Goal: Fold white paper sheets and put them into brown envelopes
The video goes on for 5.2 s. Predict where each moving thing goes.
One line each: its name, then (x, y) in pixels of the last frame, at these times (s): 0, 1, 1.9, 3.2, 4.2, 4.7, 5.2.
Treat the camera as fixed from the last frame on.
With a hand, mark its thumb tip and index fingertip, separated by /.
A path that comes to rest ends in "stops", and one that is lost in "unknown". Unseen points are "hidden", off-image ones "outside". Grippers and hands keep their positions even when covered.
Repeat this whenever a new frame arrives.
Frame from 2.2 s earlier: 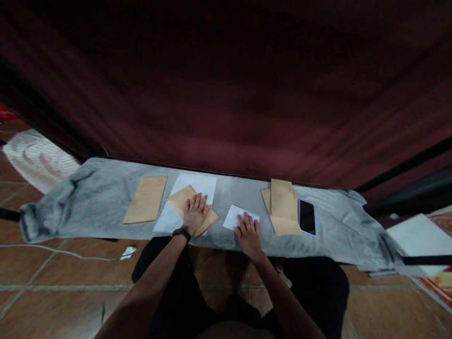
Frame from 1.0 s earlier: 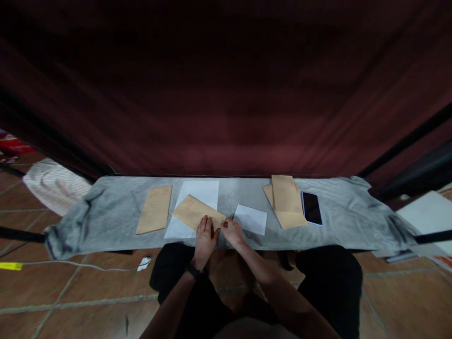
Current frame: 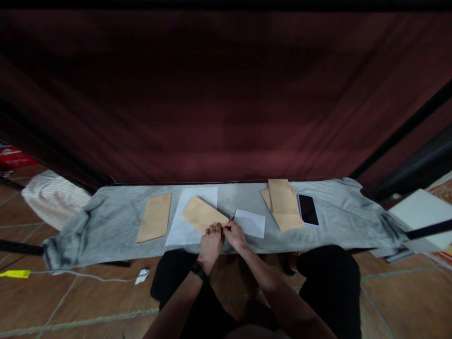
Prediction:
brown envelope: (206, 218) (209, 225) (209, 221) (209, 222) (232, 219) (240, 214) (240, 212)
left hand: (219, 234)/(219, 227) (228, 235)/(229, 230) (210, 235)/(211, 208) (210, 234)/(213, 208) (233, 233)/(240, 207) (238, 226)/(233, 203) (245, 225)/(242, 226)
right hand: (226, 230)/(224, 230) (227, 222)/(232, 226) (258, 222)/(265, 219) unknown

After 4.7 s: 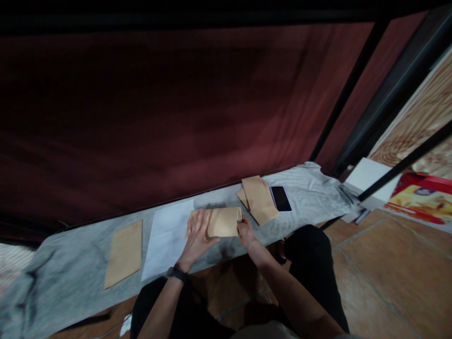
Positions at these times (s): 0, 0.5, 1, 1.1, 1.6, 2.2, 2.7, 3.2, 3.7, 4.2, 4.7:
brown envelope: (215, 223) (218, 221) (219, 225) (220, 225) (221, 227) (221, 228) (222, 226) (220, 223) (220, 224) (237, 195) (255, 199)
left hand: (216, 236)/(207, 214) (224, 233)/(221, 234) (215, 233)/(212, 228) (215, 230)/(211, 222) (224, 212)/(225, 203) (232, 249)/(229, 233) (229, 251)/(231, 239) (219, 247)/(221, 235) (217, 243)/(206, 233) (229, 224)/(226, 215) (146, 246)/(130, 249)
right hand: (232, 219)/(233, 216) (230, 226)/(230, 223) (234, 235)/(228, 226) (231, 238)/(224, 228) (229, 240)/(224, 229) (232, 234)/(225, 230) (217, 225)/(211, 219) (233, 238)/(226, 229) (233, 251)/(229, 236) (243, 215)/(239, 221) (249, 225)/(248, 227)

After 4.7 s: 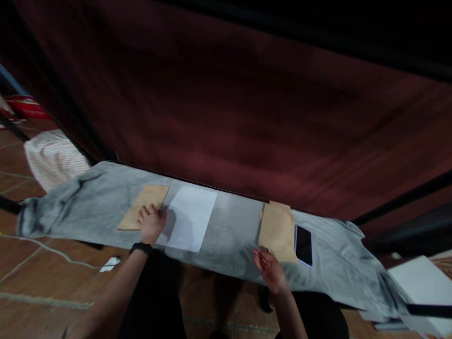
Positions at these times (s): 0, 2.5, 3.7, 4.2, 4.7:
white paper sheet: (187, 218) (223, 222) stops
left hand: (166, 212)/(153, 206) (205, 240)/(207, 239) (223, 231)/(227, 217) (215, 231)/(212, 216) (214, 232)/(212, 217)

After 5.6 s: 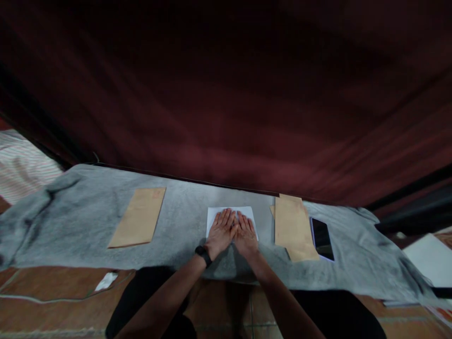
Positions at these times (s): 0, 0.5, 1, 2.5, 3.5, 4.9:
left hand: (235, 227)/(234, 214) (217, 227)/(215, 214) (217, 227)/(217, 214) (212, 228)/(212, 212) (210, 227)/(213, 211) (224, 237)/(228, 223)
right hand: (237, 230)/(234, 217) (248, 228)/(251, 217) (232, 222)/(233, 211) (226, 249)/(229, 231) (243, 245)/(235, 242) (230, 234)/(231, 221)

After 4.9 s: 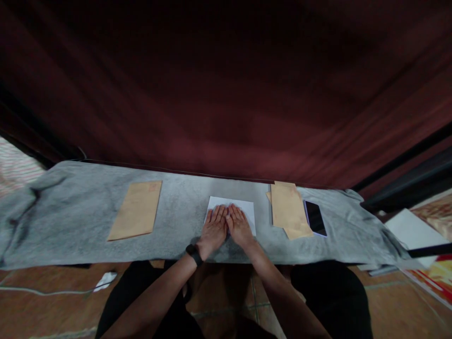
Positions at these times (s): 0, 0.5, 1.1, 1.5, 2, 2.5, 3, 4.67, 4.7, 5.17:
white paper sheet: (231, 216) (231, 216) (230, 215) (230, 216) (221, 225) (228, 216) stops
brown envelope: (136, 209) (136, 209) (136, 209) (136, 209) (136, 209) (136, 209) (136, 209) (157, 209) (158, 209) (200, 221)
left hand: (225, 223)/(227, 210) (216, 220)/(214, 206) (232, 211)/(236, 202) (230, 207)/(231, 201) (210, 215)/(212, 213) (211, 216)/(213, 210) (222, 221)/(228, 209) unknown
right hand: (231, 220)/(230, 208) (245, 223)/(247, 211) (236, 234)/(238, 219) (237, 238)/(240, 222) (240, 247)/(232, 227) (243, 229)/(240, 225) (230, 224)/(230, 212) (227, 234)/(228, 221) (227, 233)/(227, 220) (224, 232)/(220, 231)

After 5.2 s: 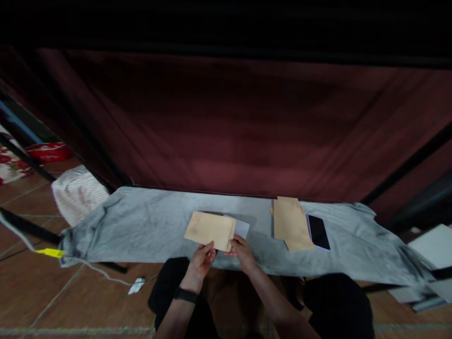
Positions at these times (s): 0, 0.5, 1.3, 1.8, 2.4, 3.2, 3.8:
white paper sheet: (237, 227) (237, 227) (237, 227) (237, 227) (237, 228) (247, 221) (249, 229)
brown envelope: (210, 230) (222, 238) (229, 247) (229, 252) (207, 234) (197, 235) (208, 232)
left hand: (215, 244)/(207, 247) (230, 265)/(226, 253) (231, 260)/(243, 237) (231, 269)/(242, 240) (210, 247)/(215, 221) (200, 243)/(202, 220) (210, 246)/(217, 219)
right hand: (227, 239)/(225, 239) (238, 244)/(237, 241) (255, 250)/(252, 244) (247, 253)/(244, 248) (250, 228)/(248, 226) (247, 231)/(249, 232) (256, 226)/(259, 217)

